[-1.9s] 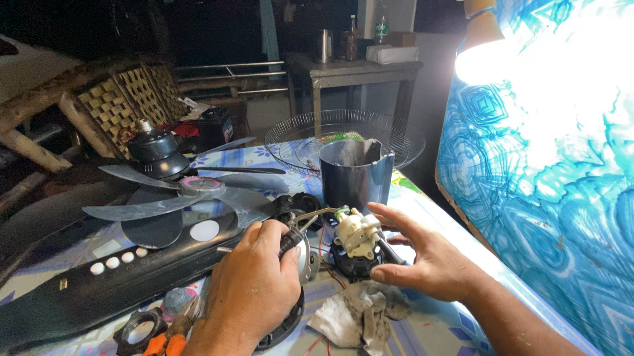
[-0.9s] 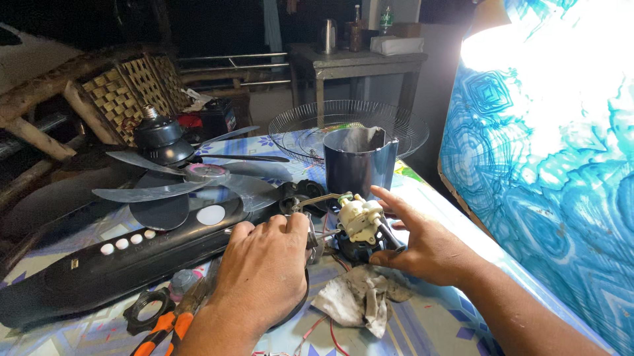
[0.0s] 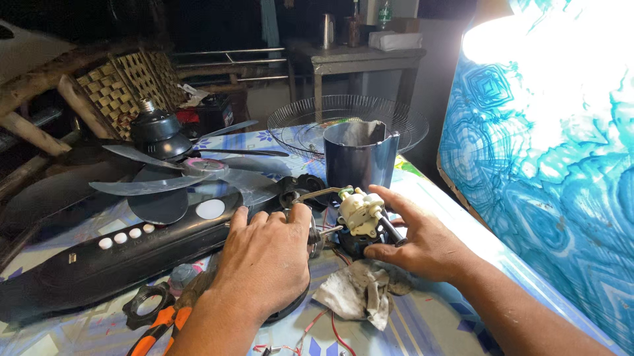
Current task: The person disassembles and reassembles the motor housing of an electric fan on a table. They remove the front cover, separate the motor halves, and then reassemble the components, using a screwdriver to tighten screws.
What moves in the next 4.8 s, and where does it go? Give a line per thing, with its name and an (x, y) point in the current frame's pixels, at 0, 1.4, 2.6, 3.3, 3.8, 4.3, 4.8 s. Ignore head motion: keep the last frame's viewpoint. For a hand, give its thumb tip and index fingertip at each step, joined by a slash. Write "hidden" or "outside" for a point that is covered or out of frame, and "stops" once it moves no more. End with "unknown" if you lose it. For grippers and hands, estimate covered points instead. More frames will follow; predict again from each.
black motor housing with cream gearbox: (361, 225) (364, 223) (384, 210) (378, 212) (375, 217) (376, 217) (374, 224)
left hand: (296, 244)/(296, 218) (308, 239)/(292, 229) (298, 225)/(283, 209) (298, 222)/(281, 209) (292, 229)/(275, 217) (291, 237)/(271, 230) (283, 216)/(269, 206)
right hand: (368, 254)/(370, 185) (365, 253)/(370, 182) (381, 228)/(391, 176) (376, 233)/(389, 183) (374, 240)/(386, 188) (372, 234)/(384, 191) (368, 243)/(375, 196)

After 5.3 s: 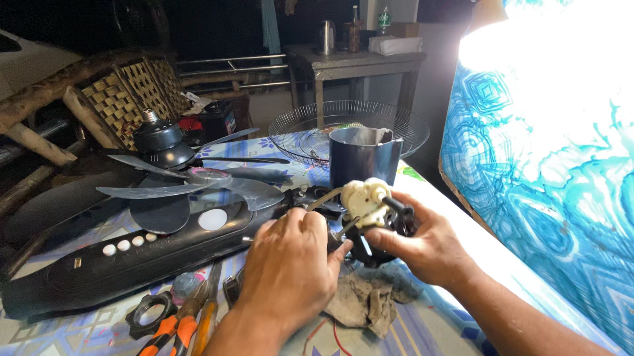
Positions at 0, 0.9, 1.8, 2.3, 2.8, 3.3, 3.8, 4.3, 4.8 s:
silver fan motor with shaft: (333, 245) (311, 241) (314, 243) (323, 250) (325, 249) (329, 255) (327, 254) (317, 244) (291, 234)
black motor housing with cream gearbox: (372, 221) (354, 212) (356, 201) (343, 190) (340, 182) (345, 191) (336, 190) (341, 186) (299, 170)
left hand: (352, 243)/(318, 225) (307, 230)/(281, 233) (299, 232)/(289, 232) (314, 243)/(294, 233) (314, 236)/(294, 235) (321, 239)/(296, 241) (319, 231)/(300, 233) (296, 213)/(286, 228) (266, 201)/(267, 211)
right hand: (370, 237)/(376, 195) (359, 270)/(358, 160) (354, 252)/(369, 176) (344, 251)/(369, 171) (347, 245)/(370, 175) (360, 248)/(373, 178) (351, 242)/(371, 183) (343, 224)/(379, 193) (379, 193)/(379, 188)

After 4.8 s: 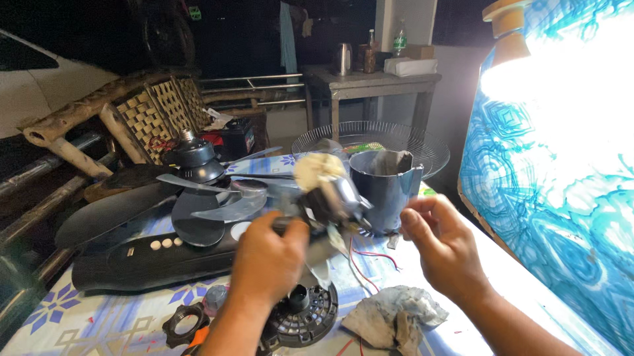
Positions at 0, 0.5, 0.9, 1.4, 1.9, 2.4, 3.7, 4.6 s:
silver fan motor with shaft: (319, 253) (354, 270) (359, 254) (370, 256) (374, 256) (374, 257) (376, 241) (376, 247)
black motor housing with cream gearbox: (328, 192) (381, 230) (389, 223) (399, 221) (399, 221) (398, 222) (400, 222) (407, 224)
left hand: (297, 220)/(296, 230) (342, 238)/(321, 252) (343, 218)/(325, 238) (385, 251)/(338, 244) (386, 247)/(345, 248) (386, 246)/(346, 248) (395, 254)/(355, 246) (390, 256)/(351, 248)
right hand: (405, 217)/(402, 211) (393, 220)/(391, 192) (422, 199)/(415, 184) (437, 191)/(414, 184) (437, 192)/(413, 185) (438, 193)/(411, 188) (431, 192)/(407, 188) (436, 196)/(418, 183)

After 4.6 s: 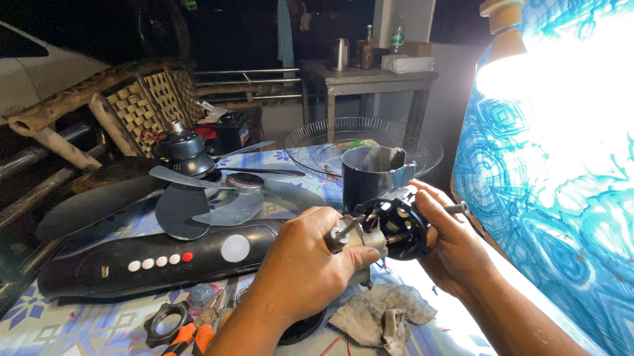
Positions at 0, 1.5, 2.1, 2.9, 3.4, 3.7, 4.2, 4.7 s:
silver fan motor with shaft: (365, 245) (368, 245) (363, 238) (366, 235) (384, 241) (378, 240) (376, 241) (374, 245)
black motor housing with cream gearbox: (396, 223) (397, 222) (397, 222) (392, 219) (405, 211) (404, 213) (400, 215) (399, 216)
left hand: (377, 254)/(339, 245) (378, 253)/(342, 246) (370, 234)/(348, 231) (389, 244)/(356, 242) (369, 254)/(360, 242) (363, 243)/(363, 227) (345, 222)/(347, 234) (361, 226)/(353, 237)

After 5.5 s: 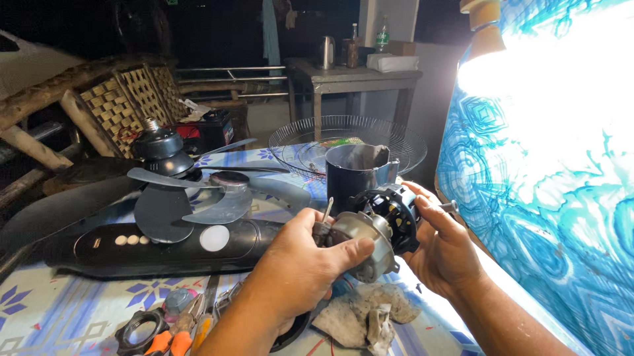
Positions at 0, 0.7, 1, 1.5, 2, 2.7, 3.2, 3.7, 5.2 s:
silver fan motor with shaft: (363, 244) (361, 238) (360, 239) (349, 242) (352, 245) (369, 247) (370, 247) stops
black motor housing with cream gearbox: (389, 216) (387, 216) (384, 215) (377, 212) (378, 217) (394, 221) stops
left hand: (372, 238)/(342, 241) (373, 225)/(338, 226) (370, 225)/(342, 226) (345, 230)/(334, 228) (360, 239)/(337, 227) (382, 235)/(344, 231) (378, 237)/(346, 228) (379, 244)/(348, 225) (396, 264)/(357, 223)
right hand: (421, 199)/(401, 184) (413, 207)/(401, 185) (409, 208)/(398, 186) (403, 216)/(398, 182) (407, 206)/(388, 184) (420, 198)/(382, 193) (420, 199)/(382, 194) (413, 202)/(382, 199) (421, 206)/(388, 197)

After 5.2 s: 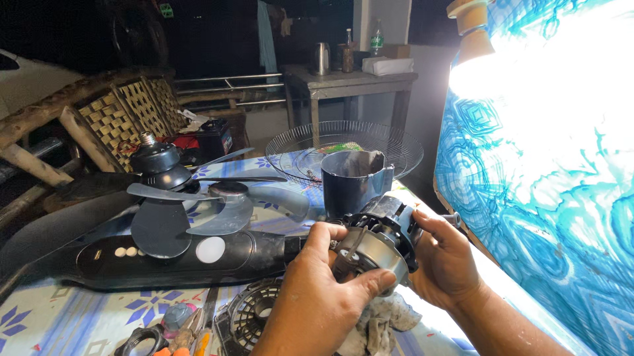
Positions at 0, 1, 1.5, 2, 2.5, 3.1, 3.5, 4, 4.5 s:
silver fan motor with shaft: (371, 258) (358, 252) (359, 250) (350, 261) (352, 266) (357, 268) stops
black motor housing with cream gearbox: (388, 225) (380, 224) (381, 221) (369, 229) (365, 242) stops
left hand: (392, 273)/(353, 232) (372, 256)/(341, 231) (366, 250)/(335, 231) (369, 272)/(336, 236) (371, 282)/(333, 239) (346, 263)/(342, 250) (346, 265)/(342, 250) (346, 259)/(338, 247) (347, 260)/(342, 256)
right hand: (417, 212)/(384, 204) (405, 217)/(375, 206) (404, 219)/(370, 213) (396, 230)/(380, 204) (386, 276)/(381, 230) (384, 283)/(381, 226) (384, 283)/(382, 226) (378, 282)/(381, 225) (386, 253)/(377, 225)

